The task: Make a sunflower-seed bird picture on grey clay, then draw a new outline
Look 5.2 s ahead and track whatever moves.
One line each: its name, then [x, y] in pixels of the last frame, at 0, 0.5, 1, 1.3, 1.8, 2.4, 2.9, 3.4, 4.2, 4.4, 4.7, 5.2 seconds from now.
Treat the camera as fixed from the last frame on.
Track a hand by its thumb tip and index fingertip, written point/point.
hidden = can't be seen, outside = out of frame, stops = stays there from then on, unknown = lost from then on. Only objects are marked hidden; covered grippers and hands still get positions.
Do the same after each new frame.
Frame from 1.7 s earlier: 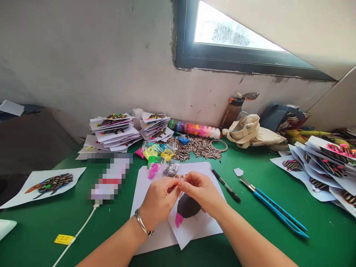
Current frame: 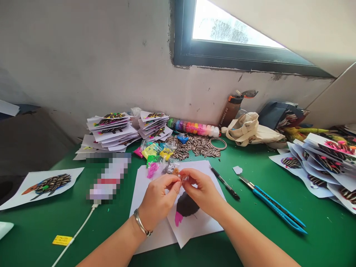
small plastic bag of orange clay: [176, 171] [184, 190] [184, 190] [183, 193] [181, 193] [181, 187] [181, 185] [177, 186] [177, 186] [178, 185] [177, 187] [174, 182]
left hand: [179, 182]/[182, 184] [186, 190]/[188, 177] [185, 183]/[186, 178] [186, 187]/[185, 184] [185, 185]/[183, 185] [182, 179]/[181, 178] [184, 182]/[182, 179] [181, 177]/[177, 175] [181, 177]/[179, 176] [182, 177]/[181, 176] [183, 181]/[181, 178] [178, 175]/[176, 171]
right hand: [184, 182]/[178, 175] [183, 183]/[180, 183] [187, 184]/[182, 179] [184, 189]/[180, 188] [186, 189]/[182, 189] [185, 189]/[180, 176] [185, 187]/[182, 178] [184, 184]/[184, 178] [184, 184]/[178, 184] [184, 183]/[180, 185] [184, 185]/[179, 188] [182, 181]/[183, 180]

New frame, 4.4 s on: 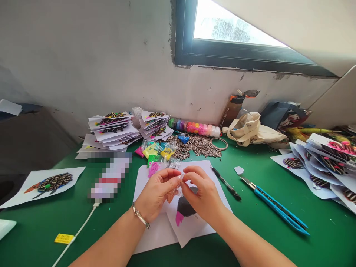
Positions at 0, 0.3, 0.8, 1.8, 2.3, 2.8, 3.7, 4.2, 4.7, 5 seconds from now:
small plastic bag of orange clay: [179, 185] [178, 186] [176, 182] [153, 176] stops
small piece of orange clay: hidden hidden [183, 178] [182, 180] [182, 184] [179, 185] [192, 171] [187, 174] [190, 173] [190, 172]
left hand: [183, 176]/[182, 175] [184, 181]/[182, 178] [179, 175]/[176, 171] [184, 182]/[185, 181] [185, 182]/[182, 188] [183, 175]/[180, 189] [178, 176]/[181, 176] [177, 185]/[181, 184] [179, 187]/[182, 188] [180, 187]/[184, 189]
right hand: [185, 183]/[181, 184] [185, 185]/[180, 188] [183, 181]/[184, 180] [181, 182]/[180, 186] [180, 182]/[185, 188] [179, 189]/[180, 185] [192, 170]/[192, 174] [192, 168]/[192, 170] [192, 169]/[190, 172] [191, 171]/[190, 169]

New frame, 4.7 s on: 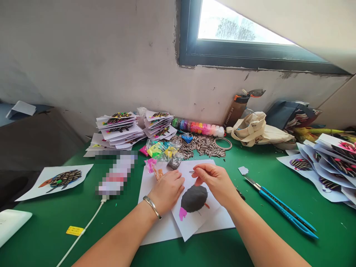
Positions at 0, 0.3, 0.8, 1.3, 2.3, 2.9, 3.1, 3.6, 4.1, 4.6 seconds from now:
paper card with grey clay bird: [194, 202] [193, 204] [194, 203] [196, 202] [195, 206] [200, 205] [200, 204] [199, 208] [198, 206] [194, 205]
small piece of orange clay: [194, 171] [194, 170] [201, 185] [202, 188] [198, 190] [204, 187] [202, 187] [203, 186] [202, 191] [201, 209]
left hand: [182, 185]/[186, 186] [183, 186]/[187, 187] [187, 185]/[187, 187] [188, 186]/[189, 186] [189, 187]/[190, 188] [190, 190]/[191, 190] [190, 191]/[191, 190] [191, 188]/[192, 190] [192, 192]/[191, 194] [192, 194]/[187, 196]
right hand: [196, 168]/[193, 170] [195, 169]/[194, 168] [202, 186]/[201, 182] [202, 188]/[200, 186] [200, 191]/[195, 192] [205, 187]/[203, 191] [204, 189]/[201, 191] [205, 186]/[205, 191] [205, 194]/[201, 196] [207, 211]/[200, 211]

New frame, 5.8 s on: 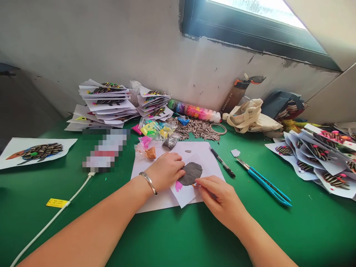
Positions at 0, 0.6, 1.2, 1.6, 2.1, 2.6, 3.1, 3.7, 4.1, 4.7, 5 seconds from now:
right hand: [202, 189]/[193, 185] [203, 195]/[193, 188] [200, 196]/[190, 189] [199, 198]/[191, 193] [198, 201]/[191, 195] [198, 201]/[191, 191] [204, 190]/[198, 181] stops

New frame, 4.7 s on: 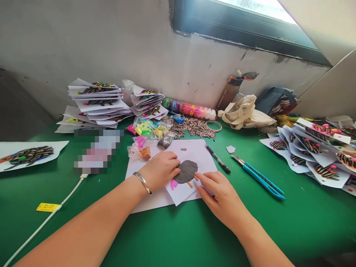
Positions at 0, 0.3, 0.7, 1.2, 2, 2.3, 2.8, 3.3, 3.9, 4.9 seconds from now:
paper card with grey clay bird: [185, 174] [186, 173] [185, 174] [185, 174] [185, 174] [186, 172] [183, 167] stops
striped sunflower seed: [184, 149] [184, 149] [184, 149] [184, 149] [184, 149] [184, 149] [184, 149] [182, 147] [195, 171] [194, 173]
left hand: [180, 168]/[179, 170] [180, 169]/[179, 170] [179, 169]/[178, 171] [179, 169]/[178, 170] [179, 169]/[178, 170] [179, 168]/[178, 169] [171, 160]/[178, 162] [173, 157]/[179, 160] [178, 162]/[180, 165] [178, 163]/[181, 164]
right hand: [201, 188]/[193, 177] [200, 188]/[193, 180] [201, 187]/[193, 180] [201, 186]/[193, 180] [203, 186]/[195, 179] [215, 174]/[206, 172] [197, 145]/[191, 144] [186, 146]/[184, 150] [202, 173]/[195, 174] [199, 175]/[197, 182]

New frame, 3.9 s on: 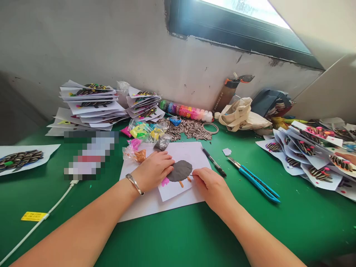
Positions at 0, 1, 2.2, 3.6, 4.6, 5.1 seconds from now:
right hand: [197, 177]/[191, 179] [195, 180]/[192, 186] [195, 181]/[193, 187] [195, 179]/[192, 184] [196, 181]/[195, 188] [196, 181]/[196, 189]

